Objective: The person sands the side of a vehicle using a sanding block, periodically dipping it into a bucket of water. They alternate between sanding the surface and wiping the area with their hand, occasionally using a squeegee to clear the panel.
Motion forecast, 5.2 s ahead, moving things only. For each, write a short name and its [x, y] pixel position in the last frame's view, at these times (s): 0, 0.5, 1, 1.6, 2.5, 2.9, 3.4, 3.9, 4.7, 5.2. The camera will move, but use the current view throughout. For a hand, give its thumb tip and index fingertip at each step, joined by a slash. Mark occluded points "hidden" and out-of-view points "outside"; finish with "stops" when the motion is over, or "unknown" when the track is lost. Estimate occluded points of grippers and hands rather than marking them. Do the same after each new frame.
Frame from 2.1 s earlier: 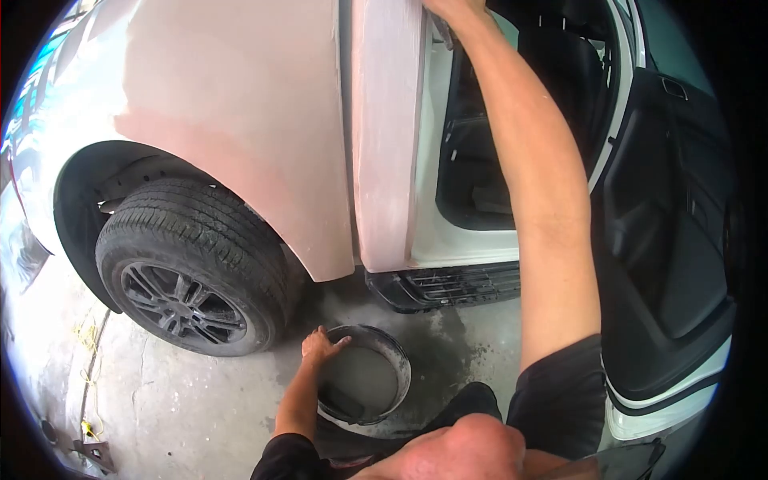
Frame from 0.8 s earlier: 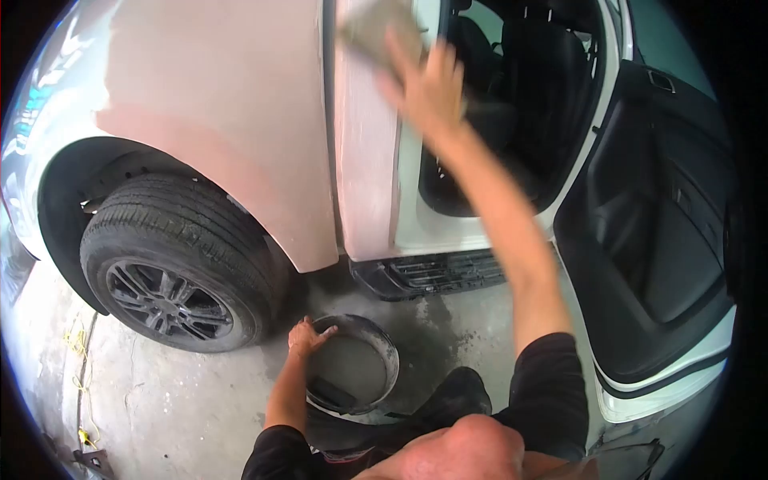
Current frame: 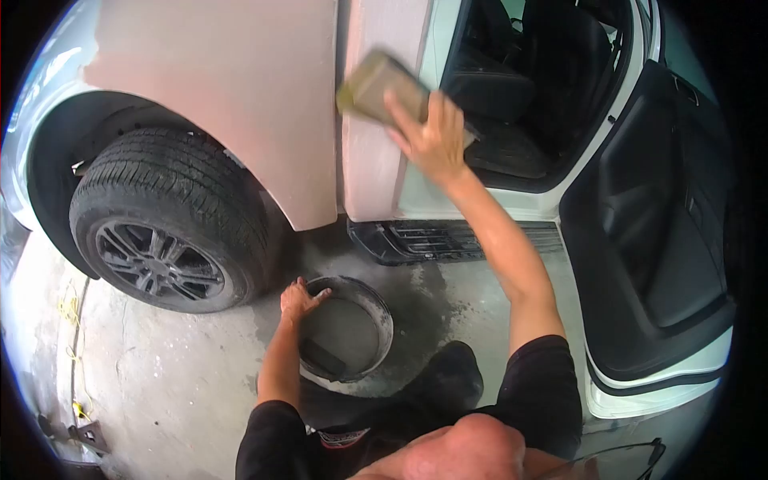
sanding block wrapped in tan sandpaper: [396, 98] [405, 108] [416, 64] outside outside [421, 9] outside [388, 52] outside outside
right hand: [392, 123]/[386, 88] [385, 132]/[381, 97] [393, 93]/[401, 45] [411, 1]/outside [416, 2]/outside [400, 43]/outside [389, 25]/outside [377, 76]/[366, 28] outside outside

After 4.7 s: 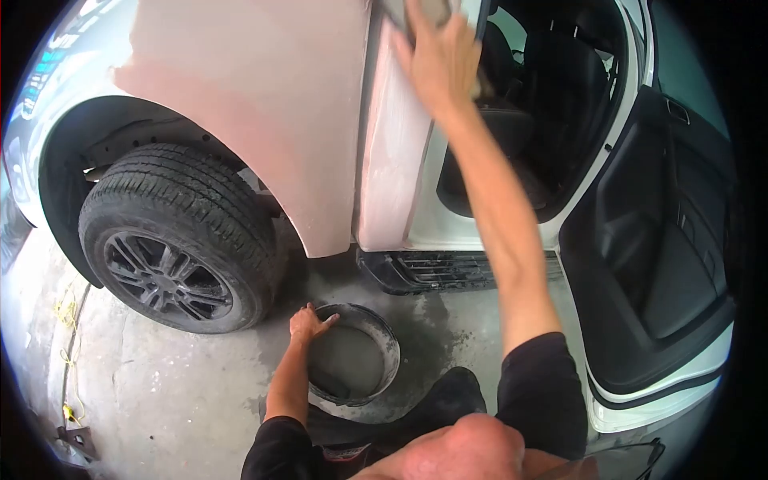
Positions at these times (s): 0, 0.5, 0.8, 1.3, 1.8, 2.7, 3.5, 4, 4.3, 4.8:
sanding block wrapped in tan sandpaper: [430, 18] [443, 4] [445, 10] outside outside [454, 40] [465, 42] [444, 44] [471, 15] [449, 23]
right hand: [397, 35]/outside [422, 13]/outside [423, 35]/outside [435, 18]/outside [438, 13]/outside [434, 67]/[448, 23] [440, 64]/[455, 23] [422, 75]/[432, 28] outside outside

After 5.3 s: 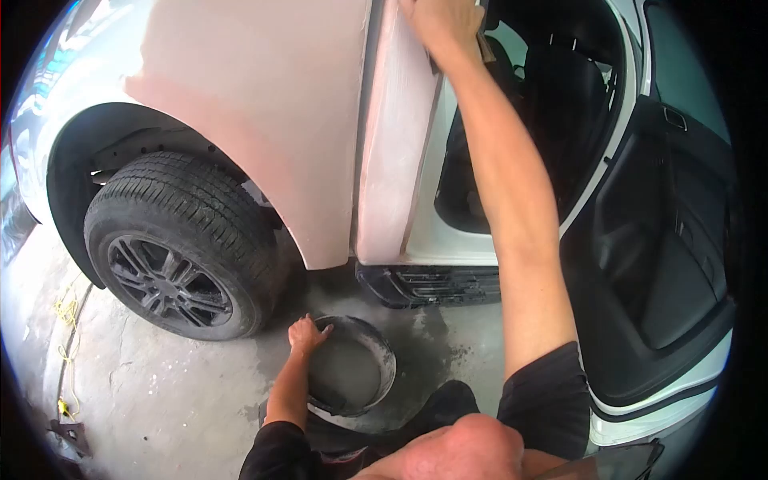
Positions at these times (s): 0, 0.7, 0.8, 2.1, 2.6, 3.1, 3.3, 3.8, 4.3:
sanding block wrapped in tan sandpaper: [480, 43] [413, 123] [419, 67] [424, 107] [417, 139] [413, 154] [431, 39] [420, 37] [424, 23]
right hand: [397, 8]/outside [401, 141]/[401, 97] [406, 96]/[406, 49] [407, 136]/[410, 92] [408, 161]/[407, 124] [404, 180]/[400, 149] [414, 69]/[416, 27] [399, 64]/[401, 19] [410, 54]/[412, 11]

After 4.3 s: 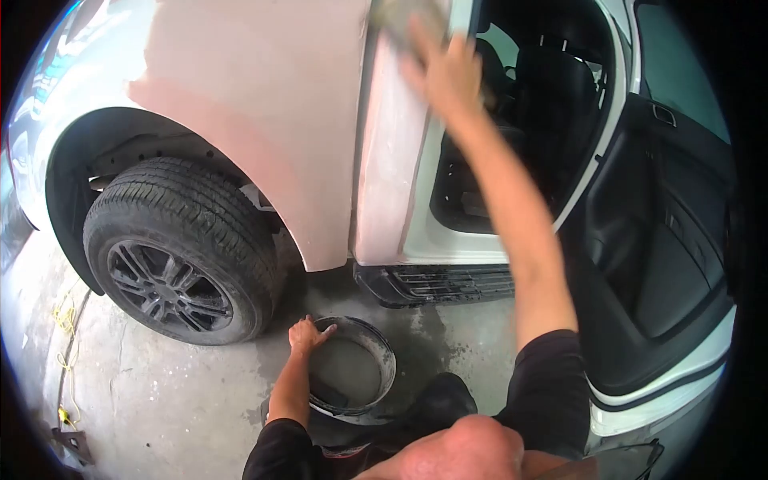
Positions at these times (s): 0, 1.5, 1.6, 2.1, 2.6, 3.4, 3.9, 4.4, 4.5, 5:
sanding block wrapped in tan sandpaper: [420, 31] [394, 346] [393, 347] [391, 346] [394, 346] [394, 344] [393, 343] [392, 345] [389, 345] [371, 375]
left hand: [337, 328]/[309, 323] [397, 210]/[393, 204] [411, 125]/[418, 102] [453, 23]/outside [400, 213]/[411, 165] [461, 35]/outside [441, 134]/[431, 84] [414, 228]/[402, 183] [405, 260]/[402, 218] [331, 377]/[329, 373]
right hand: [406, 61]/[409, 20] [382, 360]/[389, 340] [383, 360]/[389, 340] [381, 360]/[388, 339] [383, 359]/[390, 339] [382, 360]/[390, 338] [384, 359]/[391, 338] [383, 361]/[389, 339] [380, 362]/[382, 340] [347, 385]/[346, 380]

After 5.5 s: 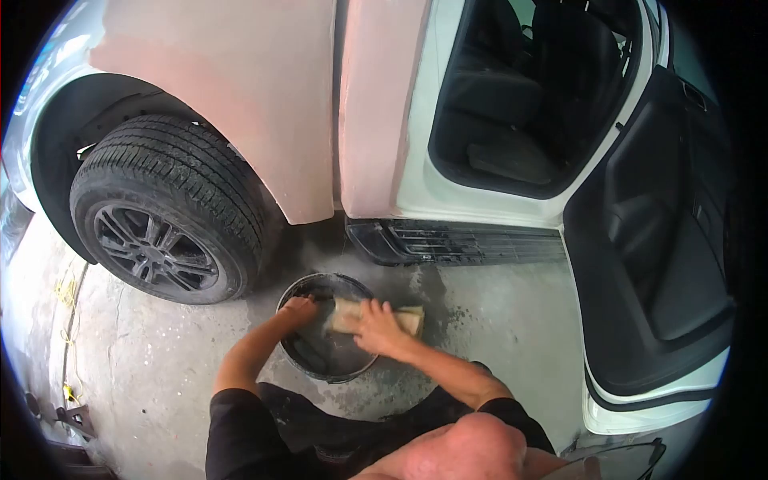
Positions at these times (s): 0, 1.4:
sanding block wrapped in tan sandpaper: [374, 318] [410, 36]
right hand: [358, 335]/[347, 316] [392, 67]/[391, 27]

